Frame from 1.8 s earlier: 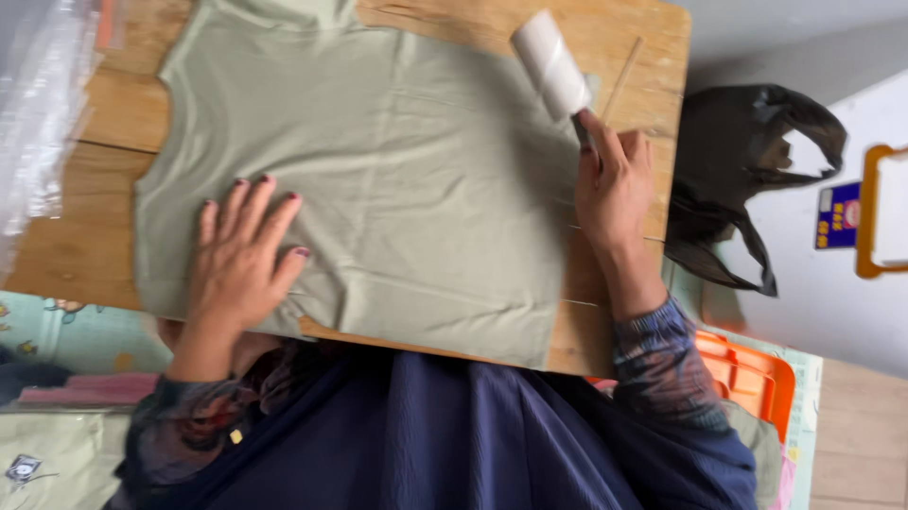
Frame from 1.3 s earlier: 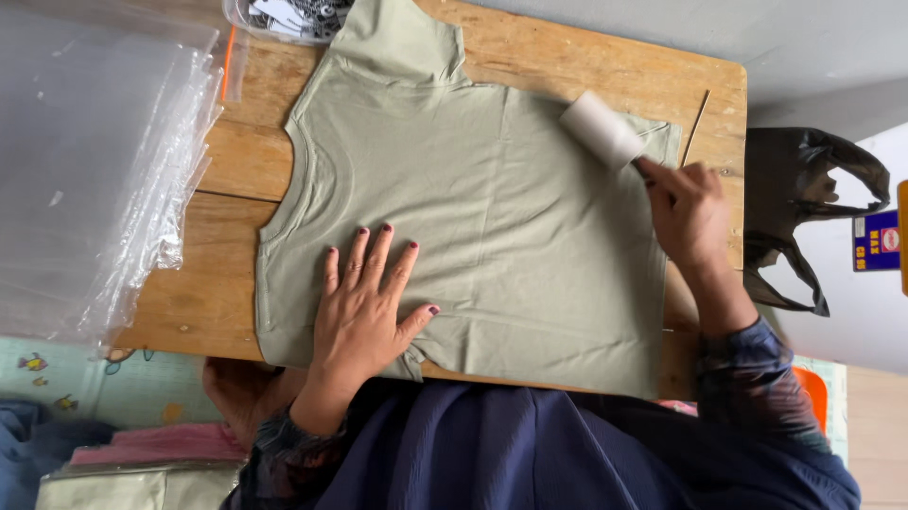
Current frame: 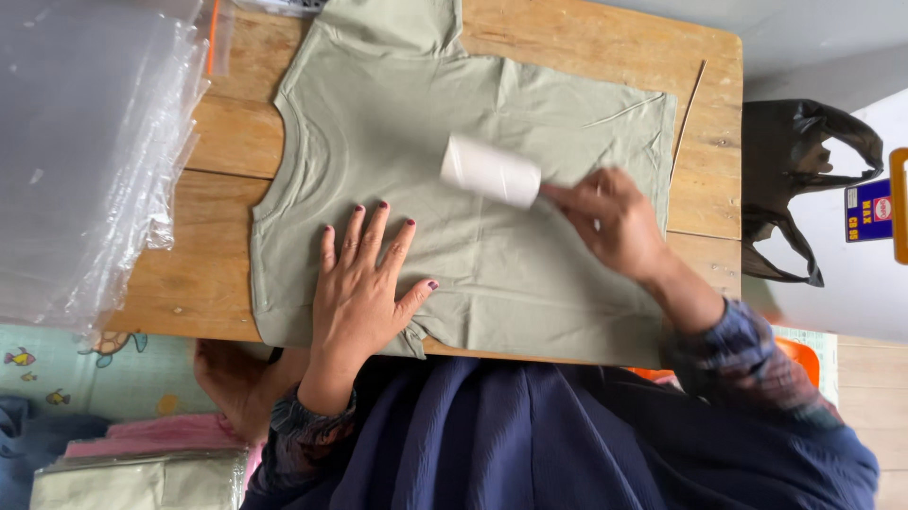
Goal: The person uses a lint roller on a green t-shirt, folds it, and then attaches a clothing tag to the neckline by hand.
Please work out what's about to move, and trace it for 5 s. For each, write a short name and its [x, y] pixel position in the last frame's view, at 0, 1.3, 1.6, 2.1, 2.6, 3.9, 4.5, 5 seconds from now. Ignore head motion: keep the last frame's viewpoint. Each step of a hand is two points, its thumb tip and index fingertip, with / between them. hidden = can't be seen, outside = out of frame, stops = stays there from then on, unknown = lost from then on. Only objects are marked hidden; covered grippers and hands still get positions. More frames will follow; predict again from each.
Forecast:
white lint roller: [504, 176] [674, 136] [689, 143] [567, 226] [528, 303] [573, 339] [673, 342] [647, 136]
left hand: [434, 283]/[410, 224] [436, 282]/[414, 226] [433, 277]/[411, 224] [406, 256]/[380, 196] [405, 256]/[380, 196] [404, 253]/[381, 195] [427, 264]/[414, 197] [495, 199]/[503, 133]
right hand: [562, 207]/[548, 189] [705, 195]/[704, 172] [717, 195]/[712, 167] [625, 290]/[601, 258] [585, 359]/[573, 330] [620, 400]/[616, 374] [705, 413]/[704, 385] [689, 201]/[676, 171]

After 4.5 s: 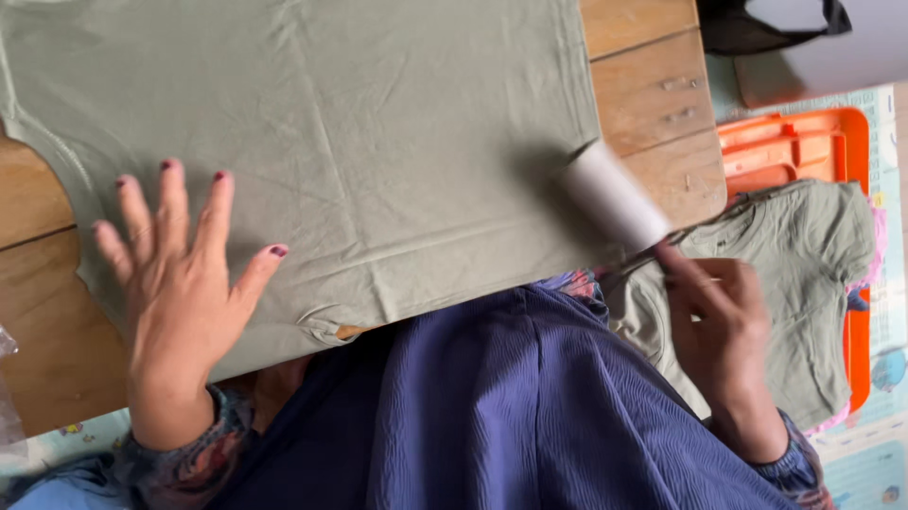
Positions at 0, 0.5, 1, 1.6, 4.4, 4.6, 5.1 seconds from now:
white lint roller: [624, 207] outside outside outside [315, 345] [300, 359] [141, 44]
green t-shirt: [319, 149] [319, 152] [344, 152] [348, 151] [314, 79] [292, 57] [277, 63]
left hand: [276, 252]/[221, 178] [332, 128]/[302, 27] [361, 159]/[313, 59] [368, 170]/[323, 78] outside/[77, 46] outside/[47, 22] outside
right hand: [677, 277]/[668, 250] [586, 10]/outside outside outside [384, 314]/[360, 310] [381, 323]/[348, 314] [255, 67]/[220, 51]

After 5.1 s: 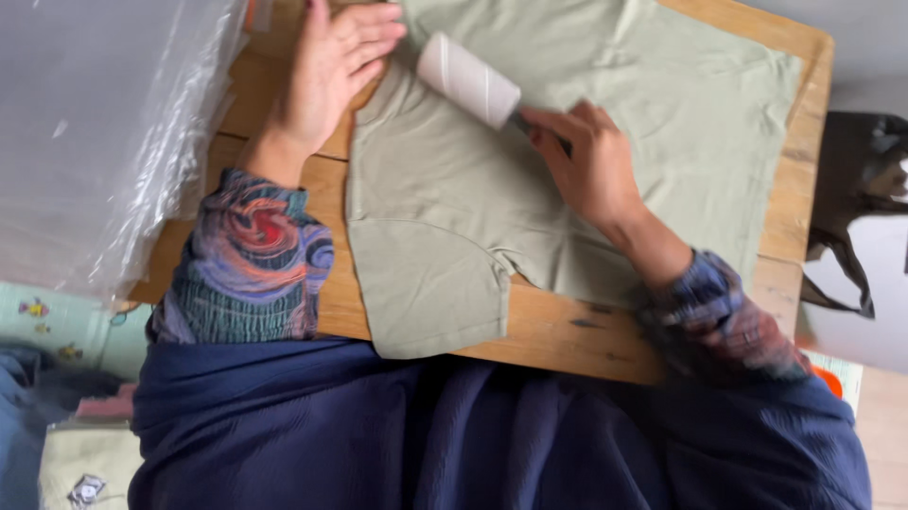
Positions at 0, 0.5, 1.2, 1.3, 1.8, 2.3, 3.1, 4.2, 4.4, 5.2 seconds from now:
white lint roller: [478, 86] [454, 128] [610, 131] [572, 213] [649, 157] [577, 204] [592, 109] [649, 282] [739, 244] [833, 191]
green t-shirt: [560, 149] [565, 160] [559, 173] stops
left hand: [312, 7]/[397, 14] [333, 28]/[394, 26] [487, 178]/[487, 101] [486, 184]/[488, 102] [491, 195]/[494, 112] [484, 152]/[486, 105] [509, 230]/[501, 116] [505, 226]/[505, 122] [499, 231]/[499, 132] [502, 236]/[501, 138]
right hand: [541, 142]/[525, 119] [521, 183]/[510, 160] [668, 184]/[649, 160] [640, 250]/[623, 230] [696, 221]/[691, 195] [638, 250]/[630, 228] [662, 147]/[646, 123] [688, 350]/[693, 326] [757, 310]/[758, 287] [805, 270]/[816, 235]

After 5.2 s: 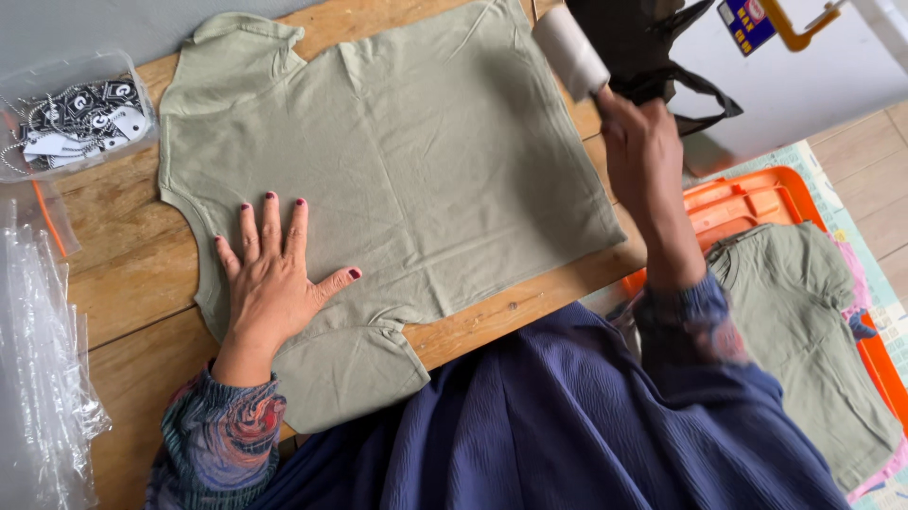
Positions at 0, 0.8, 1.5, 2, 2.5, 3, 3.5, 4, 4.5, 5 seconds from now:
white lint roller: [576, 60] [466, 283] [582, 232] [499, 103] outside outside outside stops
green t-shirt: [376, 191] [376, 191] [376, 191] [376, 191] [376, 191] [376, 191] [376, 191] [376, 191] [394, 192] [384, 198]
left hand: [355, 275]/[299, 204] [350, 275]/[296, 205] [352, 279]/[299, 208] [361, 277]/[304, 207] [366, 276]/[301, 206] [364, 275]/[300, 205] [360, 277]/[301, 206] [447, 340]/[414, 304] [433, 312]/[422, 283] [255, 382]/[270, 355]
right hand: [606, 132]/[592, 100] [546, 309]/[522, 289] [634, 289]/[623, 261] [559, 156]/[540, 126] [594, 5]/outside outside outside [598, 261]/[600, 242] [629, 198]/[626, 207] [621, 181]/[610, 185]

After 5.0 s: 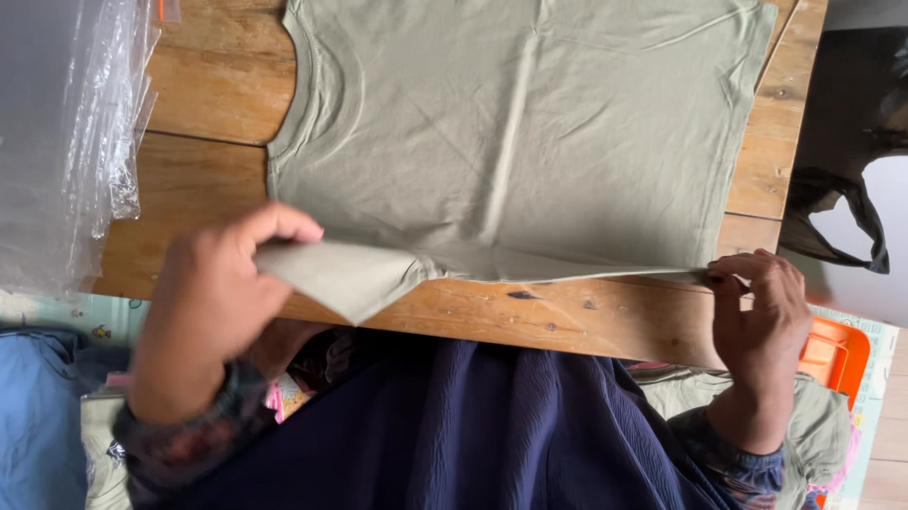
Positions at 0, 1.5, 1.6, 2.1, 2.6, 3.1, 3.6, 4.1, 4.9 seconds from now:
green t-shirt: [497, 142] [504, 102] [510, 101] [511, 118] [511, 118] [511, 118] [511, 118] [511, 118] [522, 122]
left hand: [286, 254]/[314, 238] [349, 60]/[340, 22] [356, 72]/[349, 27] [357, 82]/[349, 61] [369, 240]/[337, 154] [506, 304]/[509, 220] [416, 280]/[385, 199] [406, 220]/[367, 142] outside
right hand: [734, 271]/[721, 269] [490, 130]/[488, 107] [467, 106]/[474, 80] [484, 120]/[492, 70] [690, 229]/[703, 188] [609, 295]/[615, 250] [605, 327]/[611, 267] [698, 210]/[709, 171] [734, 47]/outside

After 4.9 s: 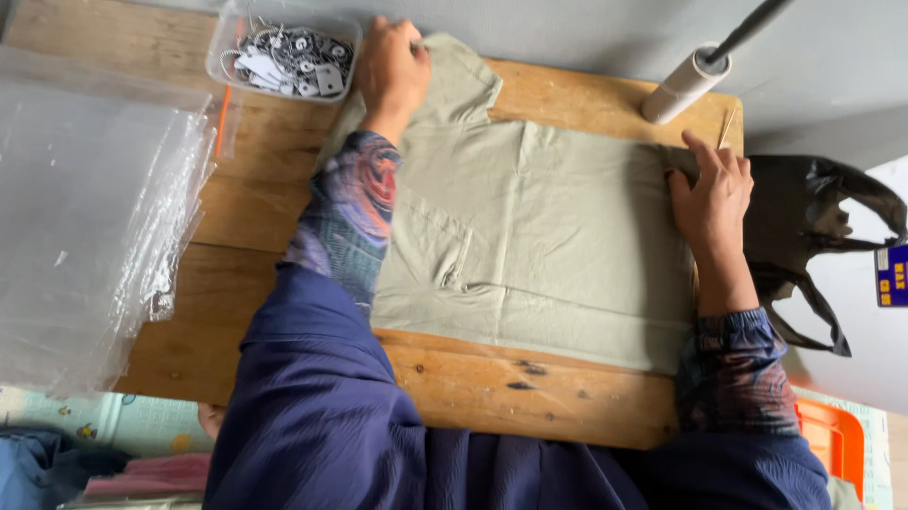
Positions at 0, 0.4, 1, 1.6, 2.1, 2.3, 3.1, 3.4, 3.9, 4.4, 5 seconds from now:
green t-shirt: [511, 229] [511, 230] [503, 255] [508, 256] [505, 252] [505, 253] [498, 250] stops
left hand: [416, 45]/[418, 43] [373, 116]/[368, 108] [343, 162]/[344, 164] [386, 191]/[372, 188] [429, 233]/[426, 233] [391, 192]/[401, 222] [410, 227]/[377, 144] [447, 222]/[412, 146] [609, 249]/[600, 183] [674, 266]/[672, 196] [683, 354]/[680, 363]
right hand: [677, 176]/[690, 134] [693, 190]/[693, 161] [696, 235]/[693, 220] [685, 222]/[680, 201] [677, 225]/[672, 202] [676, 226]/[671, 203] [701, 214]/[702, 194] [693, 211]/[703, 186] [699, 210]/[709, 186] [695, 205]/[702, 184] [693, 203]/[691, 192]

